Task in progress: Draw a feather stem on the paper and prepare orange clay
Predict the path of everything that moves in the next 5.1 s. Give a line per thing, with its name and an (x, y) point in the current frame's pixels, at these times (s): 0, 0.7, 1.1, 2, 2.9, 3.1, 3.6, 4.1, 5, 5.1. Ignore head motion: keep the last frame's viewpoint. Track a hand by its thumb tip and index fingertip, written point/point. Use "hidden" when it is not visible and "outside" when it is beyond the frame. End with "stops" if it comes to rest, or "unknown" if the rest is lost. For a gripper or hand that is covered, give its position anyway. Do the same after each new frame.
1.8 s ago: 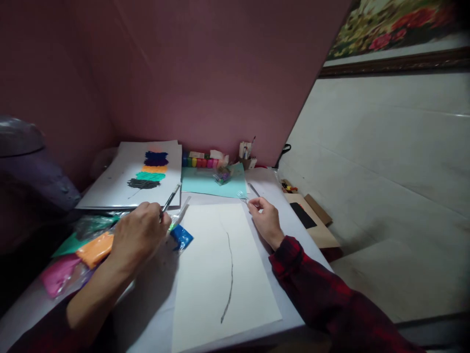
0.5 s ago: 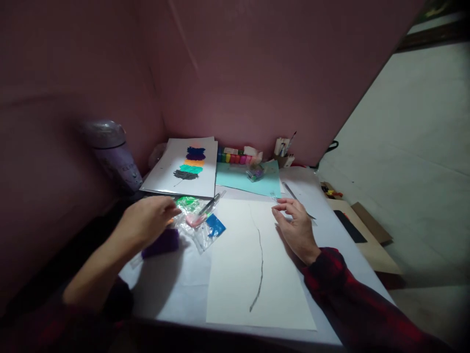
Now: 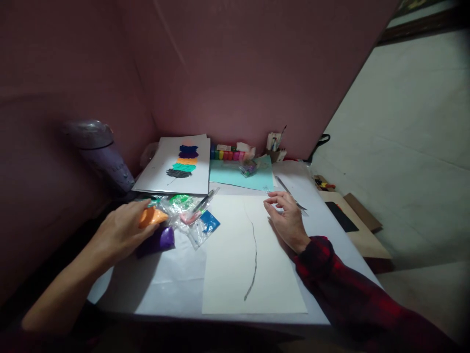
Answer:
bag of orange clay: (153, 217) (232, 203) (224, 210) (183, 186) (136, 169) (134, 165) (133, 170) (137, 182) (145, 205) (145, 205)
left hand: (156, 217)/(153, 206) (234, 209)/(233, 203) (224, 217)/(225, 211) (180, 189)/(176, 185) (146, 172)/(140, 166) (143, 169)/(137, 162) (144, 176)/(139, 169) (163, 197)/(169, 196) (173, 178)/(172, 182) (176, 183)/(174, 187)
right hand: (266, 203)/(265, 206) (254, 198)/(250, 201) (248, 209)/(245, 209) (301, 175)/(297, 182) (261, 204)/(261, 208) stops

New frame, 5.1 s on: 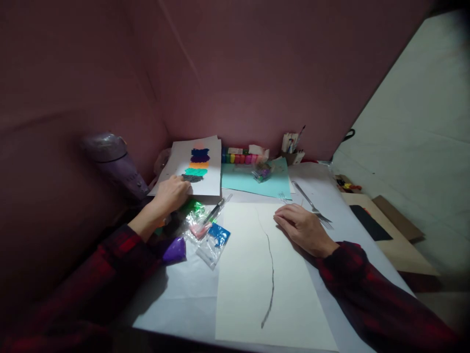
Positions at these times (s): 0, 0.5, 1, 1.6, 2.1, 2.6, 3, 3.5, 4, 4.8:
black pen: (214, 211) (214, 211) (214, 211) (198, 204) (217, 192) (262, 223) (271, 210) (251, 195) stops
bag of orange clay: (159, 227) (159, 227) (159, 227) (159, 227) (159, 227) (159, 227) (159, 227) (137, 228) (116, 225) (107, 214)
paper stack with colorful feather picture: (193, 166) (195, 152) (195, 167) (192, 171) stops
left hand: (188, 190)/(186, 194) (179, 169)/(175, 171) (186, 191)/(186, 194) (191, 212)/(195, 207) (208, 202)/(216, 193) (248, 219)/(256, 215) (189, 193)/(191, 188) (152, 232)/(156, 216) (133, 223)/(135, 212) (133, 216)/(128, 200)
right hand: (277, 218)/(276, 222) (277, 218)/(275, 222) (276, 217)/(275, 222) (277, 218)/(275, 222) (276, 218)/(275, 223) (270, 227)/(265, 220) (282, 208)/(278, 212) (269, 202)/(261, 198) (272, 213)/(267, 210) (270, 214)/(267, 213)

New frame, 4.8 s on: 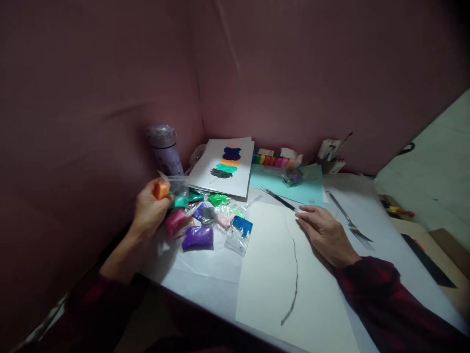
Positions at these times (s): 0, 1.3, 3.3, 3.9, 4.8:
bag of orange clay: (162, 189) (183, 204) stops
paper stack with colorful feather picture: (224, 167) (224, 167) (224, 167) (225, 157) (220, 151)
bag of blue clay: (241, 229) (240, 214) (231, 215) stops
left hand: (175, 197)/(171, 182) (219, 217)/(225, 215) unknown
right hand: (300, 219)/(295, 218) (311, 213)/(304, 212) (286, 242)/(282, 233) stops

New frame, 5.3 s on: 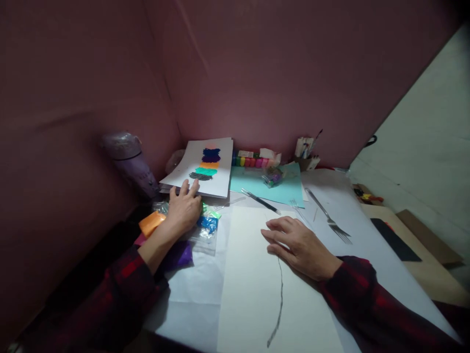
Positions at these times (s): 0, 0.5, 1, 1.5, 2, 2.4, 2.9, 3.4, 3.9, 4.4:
paper stack with colorful feather picture: (203, 167) (199, 158) (193, 148) (203, 169) (203, 169) (201, 160) (190, 145) (191, 145) (186, 146) (177, 145)

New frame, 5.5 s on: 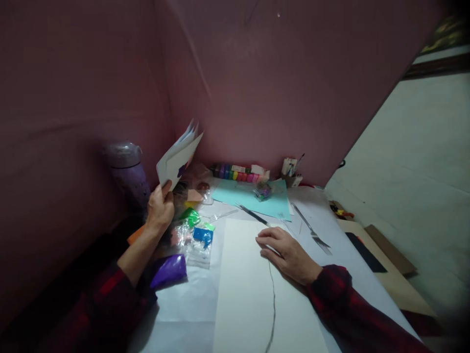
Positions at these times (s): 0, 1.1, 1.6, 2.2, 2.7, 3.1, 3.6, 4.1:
bag of orange clay: (136, 235) (136, 235) (136, 235) (136, 242) (159, 230) (179, 220) (177, 215) (165, 203)
paper stack with colorful feather picture: (179, 158) (199, 180) stops
left hand: (170, 192)/(170, 181) (197, 213)/(195, 218) (164, 192)/(165, 194) (165, 230)/(167, 206) (168, 212)/(167, 204) (176, 209)/(175, 199) (173, 206)/(172, 196) (155, 193)/(147, 185)

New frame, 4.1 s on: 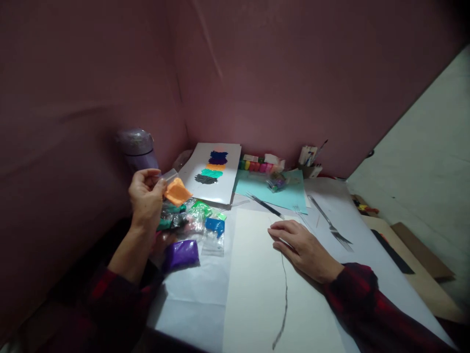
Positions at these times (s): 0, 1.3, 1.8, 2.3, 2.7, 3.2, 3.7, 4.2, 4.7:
bag of orange clay: (176, 190) (285, 247) (283, 234) (282, 236) (281, 237) stops
bag of pale pink clay: (193, 225) (193, 225) hidden hidden hidden hidden (177, 201) (183, 201) (196, 221)
left hand: (167, 180)/(159, 173) (272, 233)/(279, 227) (209, 224)/(211, 225) (214, 207)/(212, 209) (209, 223)/(209, 226) (194, 217)/(195, 211) (177, 191)/(182, 188) (184, 195)/(185, 190) (169, 206)/(174, 203)
right hand: (277, 242)/(268, 235) (279, 251)/(273, 251) (277, 239)/(275, 241) (276, 240)/(273, 242) (276, 242)/(272, 244) (275, 242)/(271, 244) stops

